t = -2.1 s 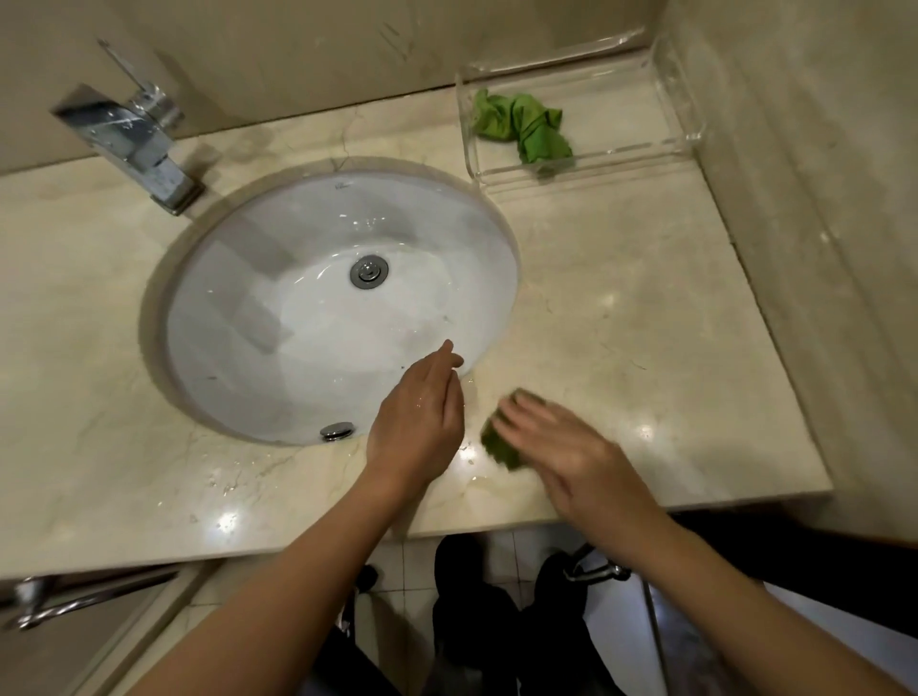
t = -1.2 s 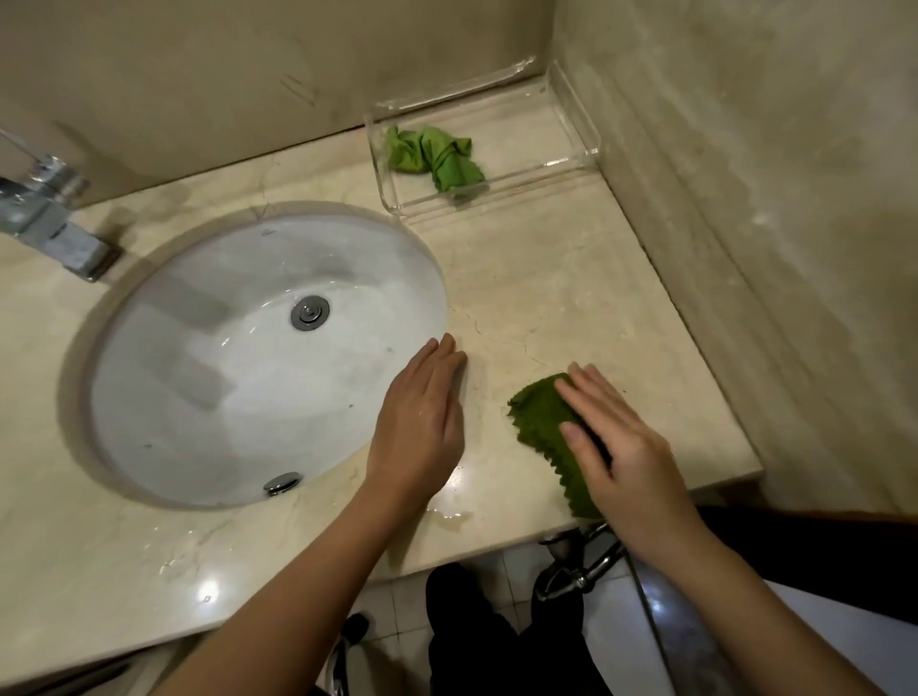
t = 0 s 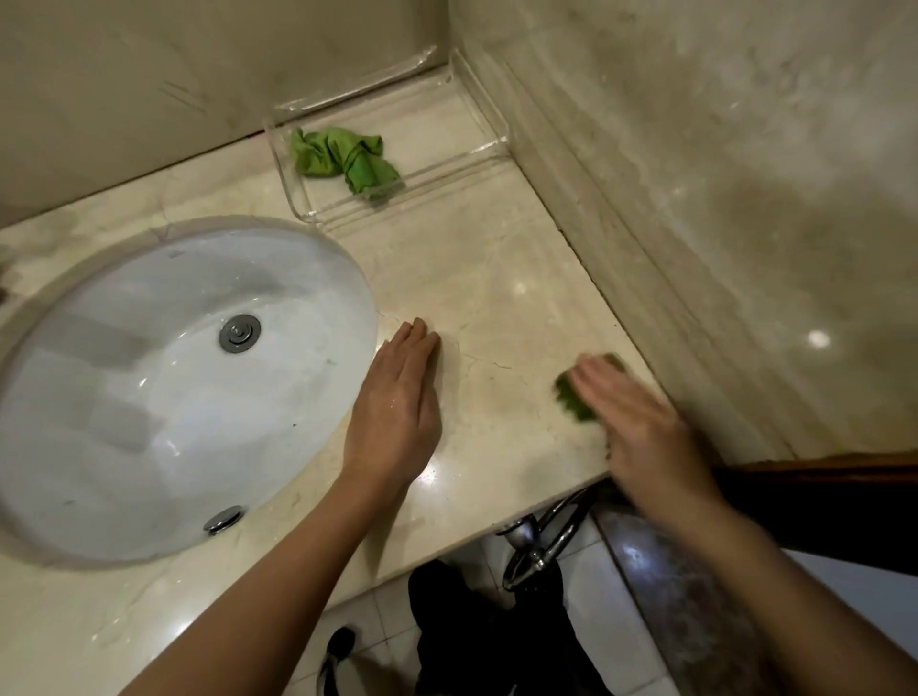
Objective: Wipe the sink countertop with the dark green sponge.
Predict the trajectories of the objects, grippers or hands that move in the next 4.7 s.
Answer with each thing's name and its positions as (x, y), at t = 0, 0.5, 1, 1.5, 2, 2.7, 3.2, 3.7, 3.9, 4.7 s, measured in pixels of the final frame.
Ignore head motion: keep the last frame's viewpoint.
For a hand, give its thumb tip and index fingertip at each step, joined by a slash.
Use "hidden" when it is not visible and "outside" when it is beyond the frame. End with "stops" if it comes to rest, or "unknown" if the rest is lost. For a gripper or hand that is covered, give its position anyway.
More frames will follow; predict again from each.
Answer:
dark green sponge: (588, 393) (528, 383) (387, 484) (421, 441) (371, 427) (257, 576) (295, 570) (217, 574) (95, 597) (13, 650)
left hand: (423, 372)/(429, 332) (358, 391)/(370, 351) (235, 513)/(250, 475) (243, 504)/(258, 475) (233, 504)/(248, 473) (87, 572)/(103, 530) (76, 573)/(99, 533) outside outside outside
right hand: (619, 432)/(580, 369) (538, 398)/(514, 353) (436, 494)/(373, 465) (438, 455)/(405, 417) (387, 453)/(346, 417) (304, 581)/(231, 570) (342, 577)/(266, 562) (251, 582)/(186, 574) (131, 606)/(63, 602) (47, 661)/outside

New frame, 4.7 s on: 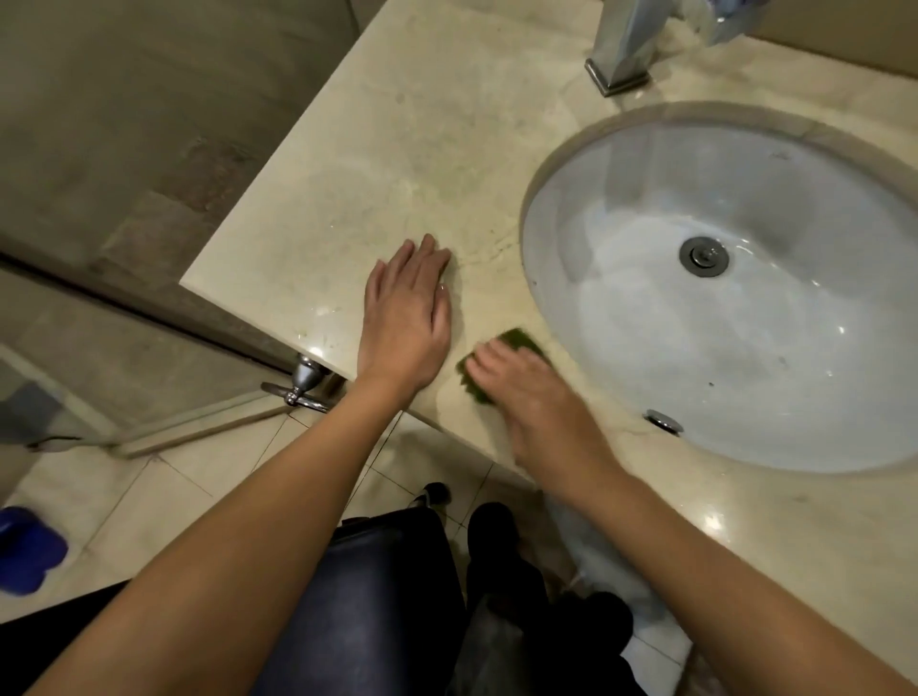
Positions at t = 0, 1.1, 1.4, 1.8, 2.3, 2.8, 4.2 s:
dark green sponge: (499, 370) (460, 379) (406, 317) (401, 285) (404, 339) (420, 345) (272, 257)
left hand: (439, 285)/(443, 248) (333, 239)/(337, 205) (335, 243)/(341, 209) (334, 243)/(342, 209) (331, 241)/(341, 209) (333, 241)/(339, 207) (222, 276)/(212, 251)
right hand: (511, 401)/(474, 362) (475, 398)/(432, 374) (417, 332)/(384, 320) (402, 302)/(374, 289) (416, 362)/(376, 347) (428, 374)/(390, 361) (281, 280)/(250, 269)

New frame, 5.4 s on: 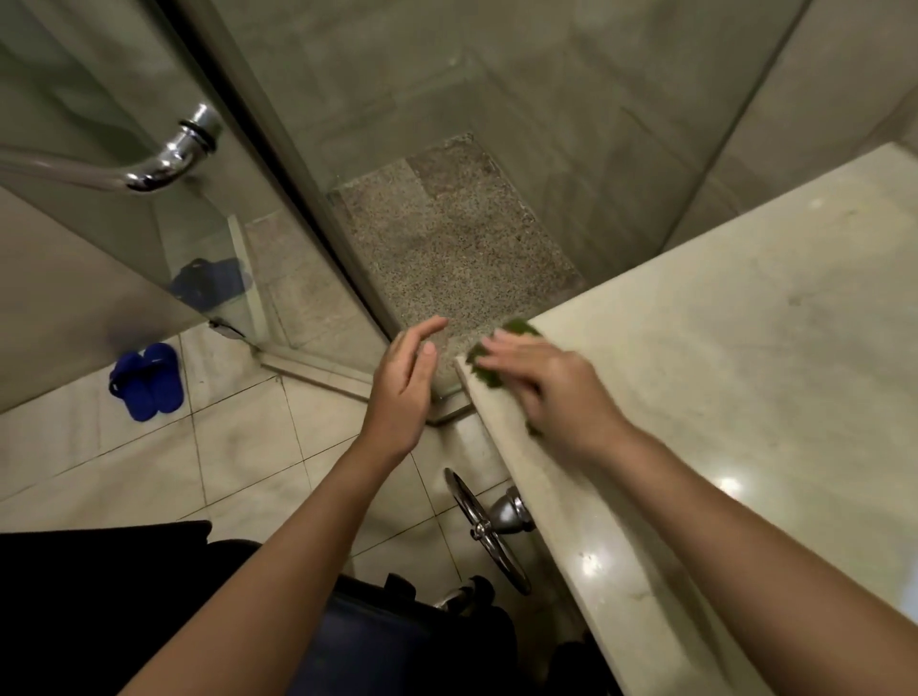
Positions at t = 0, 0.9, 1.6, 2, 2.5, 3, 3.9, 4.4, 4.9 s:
dark green sponge: (506, 357) (596, 455) (806, 380) (850, 386) (818, 406) (784, 319) (648, 335) (682, 335) (741, 334)
left hand: (433, 342)/(450, 320) (526, 363)/(518, 328) (618, 352)/(623, 318) (620, 353)/(625, 314) (625, 357)/(625, 318) (613, 289)/(617, 266) (588, 288)/(589, 271) (589, 287)/(592, 270) (600, 284)/(597, 267)
right hand: (496, 381)/(476, 356) (598, 484)/(568, 458) (783, 399)/(765, 364) (827, 401)/(808, 368) (803, 422)/(777, 393) (766, 334)/(752, 302) (646, 360)/(624, 337) (673, 356)/(651, 330) (733, 351)/(711, 322)

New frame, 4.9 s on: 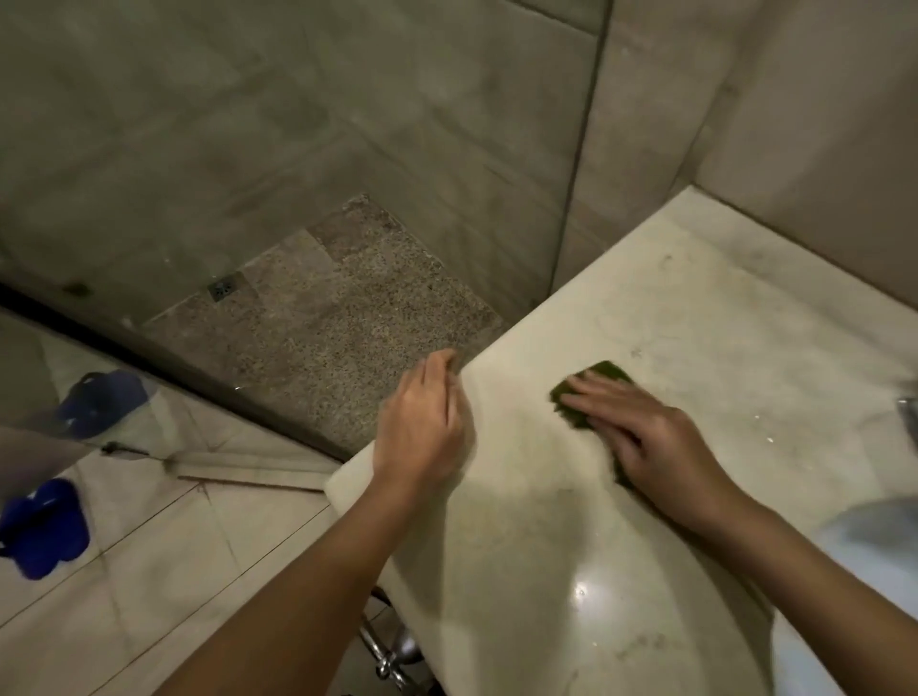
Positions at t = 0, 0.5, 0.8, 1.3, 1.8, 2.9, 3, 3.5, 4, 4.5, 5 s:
dark green sponge: (592, 399) (714, 352) (621, 345) (675, 300) (696, 298) (727, 282) (713, 249) (663, 241) (694, 275) (725, 223) (830, 290)
left hand: (454, 375)/(455, 352) (561, 299)/(556, 279) (561, 298)/(551, 300) (559, 301)/(556, 291) (557, 303)/(555, 288) (641, 274)/(621, 227) (639, 274)/(618, 229) (642, 273)/(620, 229) (642, 274)/(620, 232) (666, 250)/(635, 226) (675, 247)/(640, 228)
right hand: (590, 417)/(565, 392) (707, 367)/(692, 327) (621, 367)/(597, 339) (668, 314)/(650, 285) (681, 313)/(668, 283) (712, 289)/(713, 254) (699, 252)/(696, 225) (653, 256)/(643, 233) (683, 292)/(674, 266) (714, 232)/(707, 209) (814, 299)/(814, 265)

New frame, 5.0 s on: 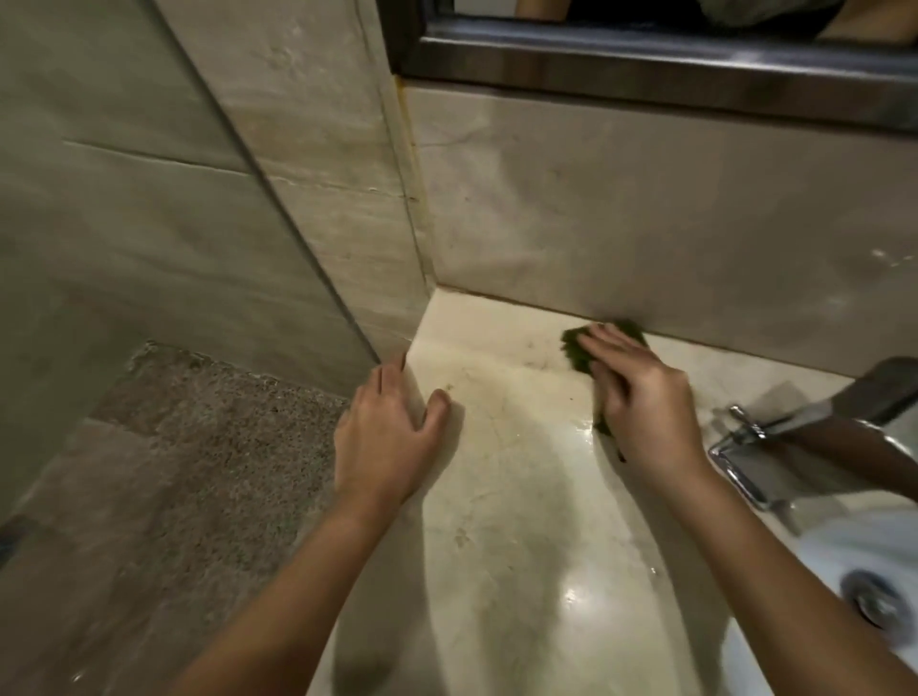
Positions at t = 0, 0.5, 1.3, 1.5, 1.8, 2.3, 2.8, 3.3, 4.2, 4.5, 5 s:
dark green sponge: (604, 354) (624, 380) (628, 436) (611, 553) (604, 537) (627, 610) (533, 431) (632, 361) (611, 423) (628, 486) outside
left hand: (444, 389)/(407, 361) (445, 392)/(408, 352) (440, 390)/(409, 360) (441, 398)/(401, 353) (542, 465)/(532, 403) (493, 444)/(500, 406) (473, 392)/(479, 351) (463, 384)/(465, 346) (458, 386)/(462, 344) (491, 428)/(507, 389) outside/(891, 635)
right hand: (596, 367)/(579, 335) (618, 399)/(597, 362) (625, 454)/(599, 421) (609, 585)/(575, 547) (606, 557)/(573, 526) (637, 644)/(580, 599) (541, 462)/(512, 411) (604, 402)/(614, 341) (611, 457)/(588, 402) (655, 530)/(603, 464) outside

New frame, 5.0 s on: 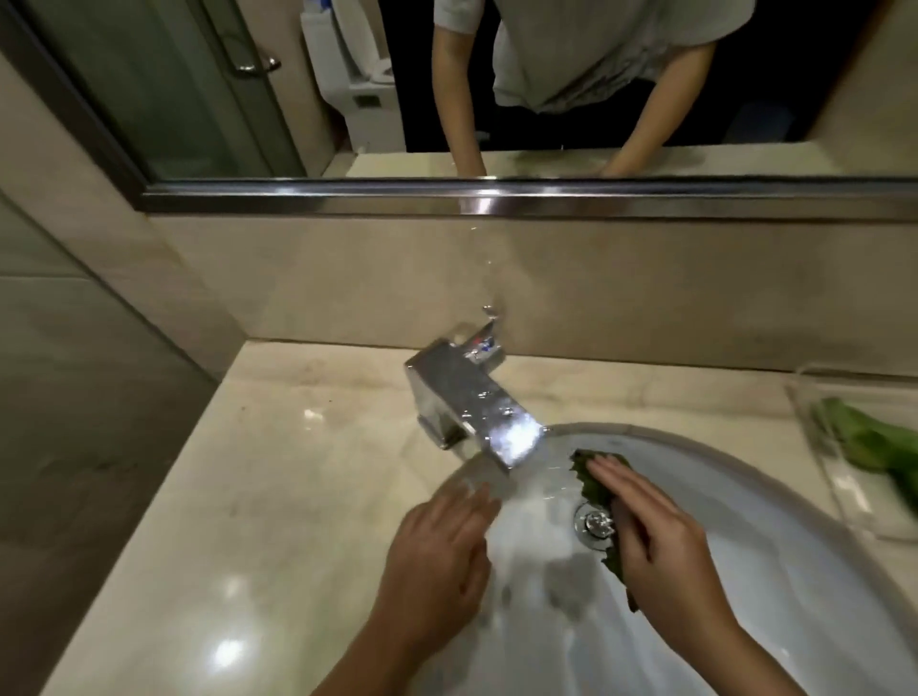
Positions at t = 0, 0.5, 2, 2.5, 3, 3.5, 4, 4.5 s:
dark green sponge: (604, 495) (692, 406) (643, 391) (639, 399) (629, 400) (691, 407) (732, 410) (698, 390)
left hand: (483, 550)/(501, 505) (557, 439)/(532, 383) (563, 465)/(517, 381) (558, 457)/(511, 377) (563, 457)/(519, 373) (621, 444)/(588, 381) (625, 453)/(590, 378) (625, 458)/(590, 381)
right hand: (615, 507)/(586, 460) (703, 430)/(686, 389) (637, 409)/(620, 384) (642, 419)/(622, 390) (630, 417)/(605, 396) (688, 427)/(672, 392) (729, 434)/(714, 399) (704, 412)/(682, 378)

